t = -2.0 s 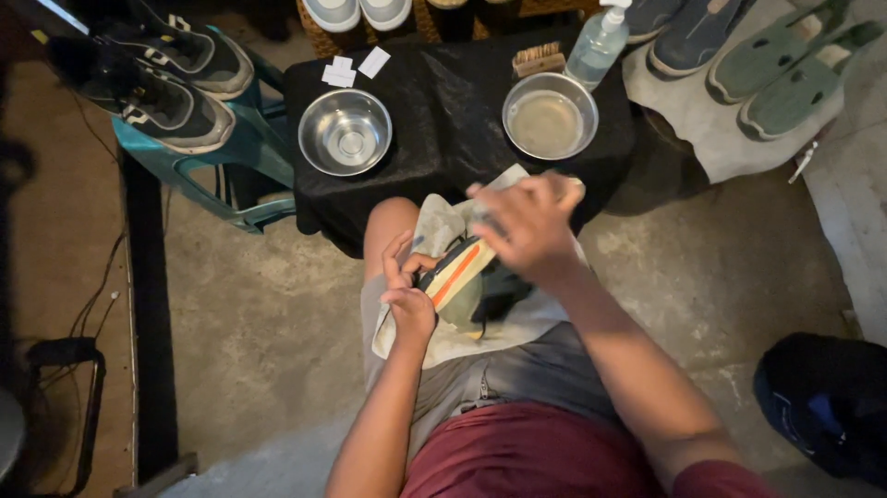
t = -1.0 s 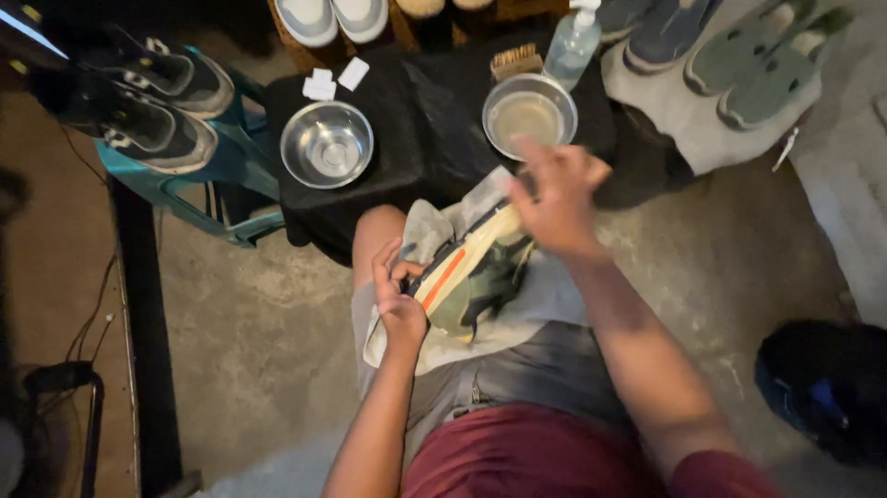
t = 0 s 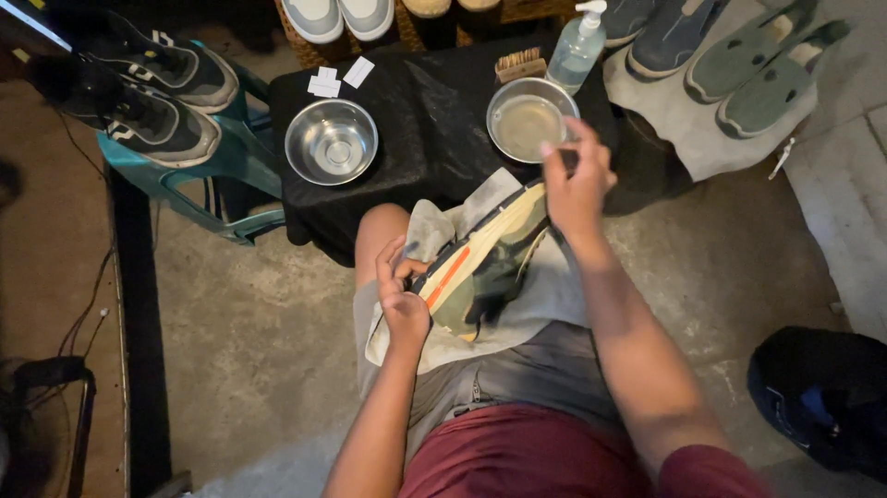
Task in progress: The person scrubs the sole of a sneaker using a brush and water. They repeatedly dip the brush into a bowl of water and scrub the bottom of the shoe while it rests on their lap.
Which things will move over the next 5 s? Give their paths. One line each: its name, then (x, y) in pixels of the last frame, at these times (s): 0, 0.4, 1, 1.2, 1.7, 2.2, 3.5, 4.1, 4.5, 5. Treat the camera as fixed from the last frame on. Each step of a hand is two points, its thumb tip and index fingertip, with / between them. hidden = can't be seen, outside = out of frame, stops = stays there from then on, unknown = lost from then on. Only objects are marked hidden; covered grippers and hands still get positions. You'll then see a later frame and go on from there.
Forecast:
green sneaker with cream sole and orange stripe: (485, 260) (483, 258) (482, 260) (481, 261) (487, 259) (486, 255) (488, 257) (476, 278) (474, 273) (473, 261)
dark-bristled scrubbing brush: (568, 159) (582, 159) (542, 175) (551, 169) (575, 153) (564, 161) (556, 161) (527, 188) (507, 207) hidden
right hand: (545, 150)/(567, 121) (549, 154)/(568, 146) (509, 167)/(525, 164) (514, 184)/(525, 173) (543, 149)/(570, 122) (538, 155)/(562, 136) (531, 152)/(558, 128) (458, 250)/(451, 243) (462, 245)/(447, 224) (468, 215)/(481, 217)

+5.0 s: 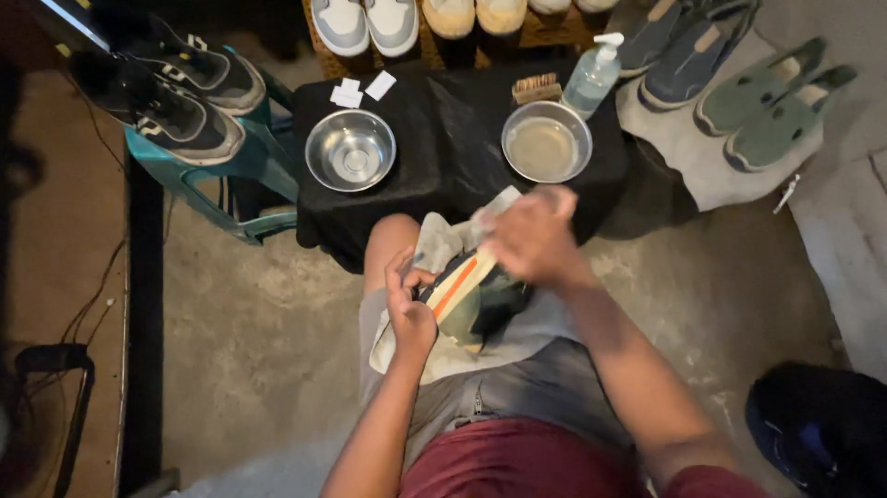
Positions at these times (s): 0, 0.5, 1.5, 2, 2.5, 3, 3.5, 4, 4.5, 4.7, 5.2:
green sneaker with cream sole and orange stripe: (486, 277) (490, 281) (508, 264) (475, 301) (477, 297) (481, 304) (514, 262) (512, 264) (518, 256) (491, 275) (492, 279)
left hand: (399, 315)/(405, 248) (402, 315)/(411, 249) (374, 308)/(410, 251) (382, 320)/(414, 249) (383, 326)/(417, 250) (383, 324)/(416, 249) (377, 314)/(412, 249) (370, 309)/(409, 248) (377, 312)/(410, 249) (394, 310)/(418, 251) (393, 312)/(417, 252)
right hand: (485, 232)/(498, 235) (515, 205)/(529, 197) (410, 312)/(402, 280) (449, 249)/(455, 205) (459, 241)/(462, 203) (447, 252)/(449, 204) (414, 290)/(426, 249) (409, 323)/(411, 271) (432, 293)/(423, 257) (503, 206)/(521, 163) (503, 213)/(517, 167)

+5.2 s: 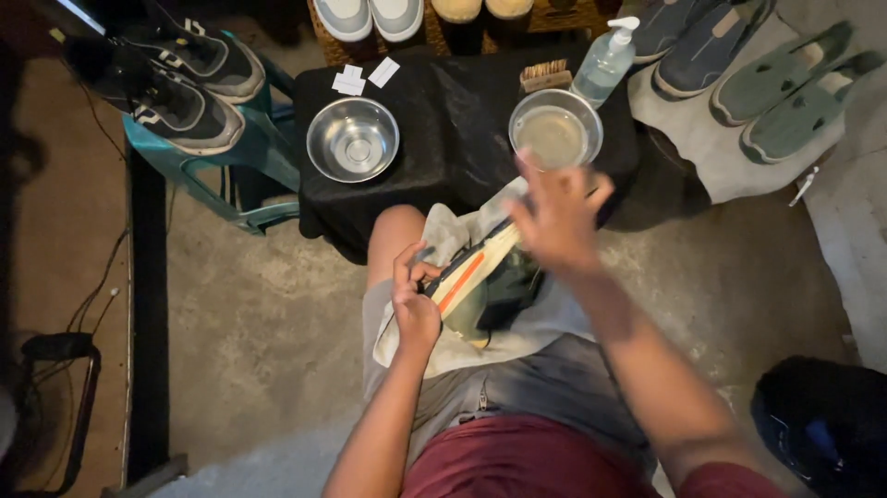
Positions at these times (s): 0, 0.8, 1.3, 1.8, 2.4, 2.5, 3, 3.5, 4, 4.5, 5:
green sneaker with cream sole and orange stripe: (496, 271) (499, 273) (495, 270) (486, 276) (505, 258) (507, 258) (506, 256) (504, 249) (501, 252) (500, 254) (503, 259)
dark-bristled scrubbing brush: hidden hidden hidden hidden (568, 195) (574, 189) (595, 136) (546, 121) (546, 120) (549, 103) (574, 85)
left hand: (394, 306)/(418, 243) (408, 309)/(417, 245) (407, 304)/(426, 246) (411, 307)/(436, 251) (430, 281)/(446, 258) (436, 274)/(445, 254) (434, 284)/(438, 248) (439, 288)/(447, 244) (414, 284)/(442, 243) (411, 280)/(437, 244) (415, 281)/(432, 246)
right hand: (508, 202)/(523, 155) (528, 180)/(543, 151) (506, 209)/(524, 199) (477, 240)/(490, 247) (530, 192)/(543, 189) (541, 178)/(546, 184) (559, 129)/(570, 132) (512, 147)/(535, 125) (515, 132)/(536, 130) (540, 87)/(549, 95) (567, 65)/(574, 78)

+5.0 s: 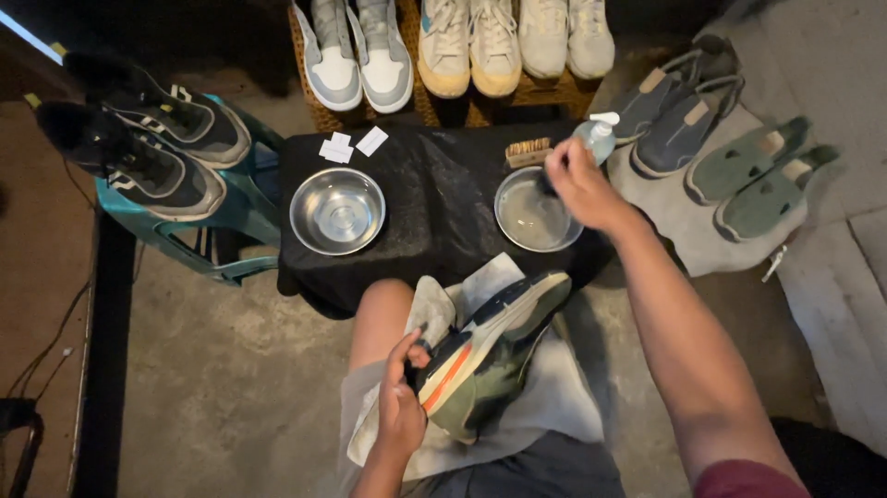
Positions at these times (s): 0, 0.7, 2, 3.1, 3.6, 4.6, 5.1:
dark-bristled scrubbing brush: (557, 176) (541, 189) (543, 183) (545, 185) (545, 187) (550, 185) (551, 195)
right hand: (550, 158)/(557, 169) (531, 163)/(538, 177) (524, 173)/(544, 172) (534, 169)/(550, 171) (533, 165)/(551, 169) (541, 164)/(558, 163) (554, 161)/(555, 181)

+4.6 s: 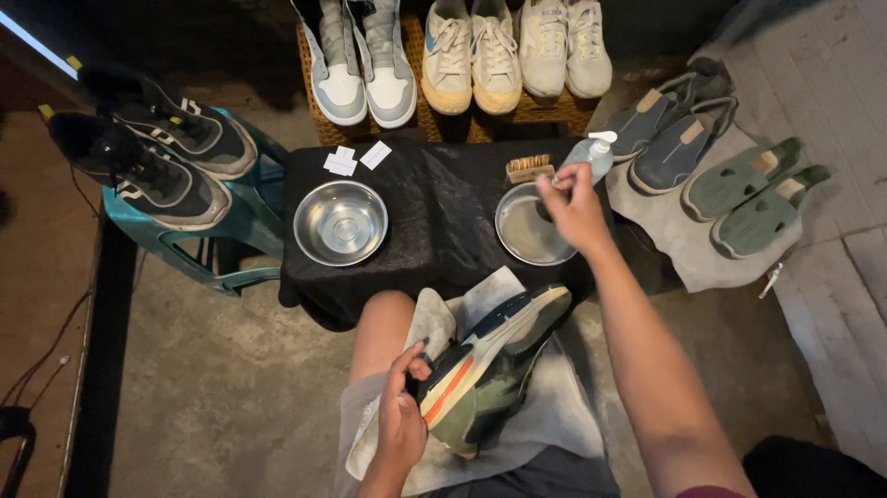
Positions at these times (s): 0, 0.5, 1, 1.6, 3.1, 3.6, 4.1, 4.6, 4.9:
green sneaker with cream sole and orange stripe: (491, 367) (491, 367) (486, 376) (483, 388) (466, 397) (475, 383) (483, 378) stops
dark-bristled scrubbing brush: (552, 201) (553, 211) (495, 311) (469, 345) (466, 333) (443, 373) (436, 397) (455, 371) (442, 399)
left hand: (402, 392)/(419, 347) (407, 389)/(421, 348) (406, 385)/(427, 350) (389, 395)/(421, 341) (371, 417)/(417, 337) (367, 410)/(423, 343) (358, 412)/(437, 345) (358, 396)/(434, 330) (359, 400)/(436, 331)
right hand: (542, 180)/(559, 179) (555, 178)/(556, 197) (462, 321)/(484, 299) (449, 368)/(455, 333) (451, 349)/(455, 325) (417, 391)/(417, 366) (408, 428)/(406, 401) (435, 399)/(430, 376) (414, 419)/(416, 393)

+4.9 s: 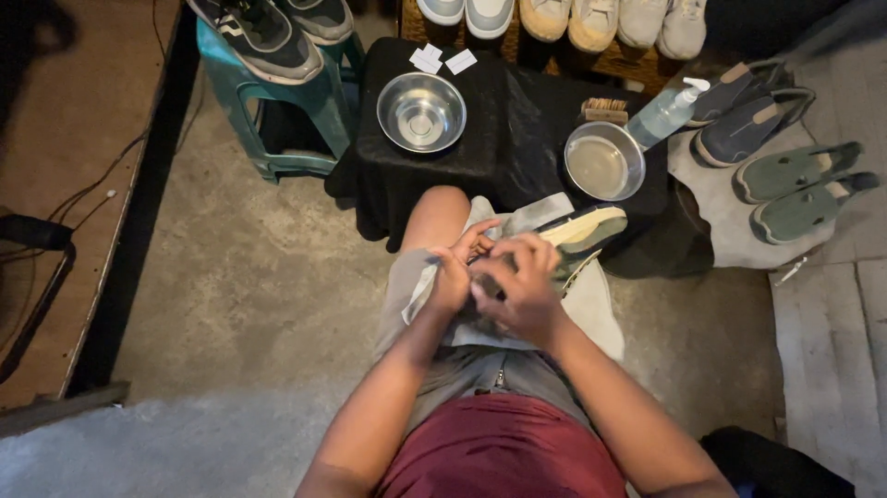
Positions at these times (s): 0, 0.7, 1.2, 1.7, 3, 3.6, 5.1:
dark-bristled scrubbing brush: (499, 277) (512, 251) (518, 249) (578, 223) (584, 206) (587, 204) (594, 206)
left hand: (429, 256)/(500, 223) (434, 258)/(500, 224) (452, 269)/(496, 231) (458, 266)/(497, 232) (461, 248)/(478, 221) (465, 236)/(479, 219) (466, 250)/(484, 228)
right hand: (470, 288)/(476, 267) (491, 259)/(502, 240) (496, 259)/(500, 238) (548, 235)/(556, 217) (559, 211)/(566, 195) (565, 204)/(575, 190) (575, 204)/(576, 195)

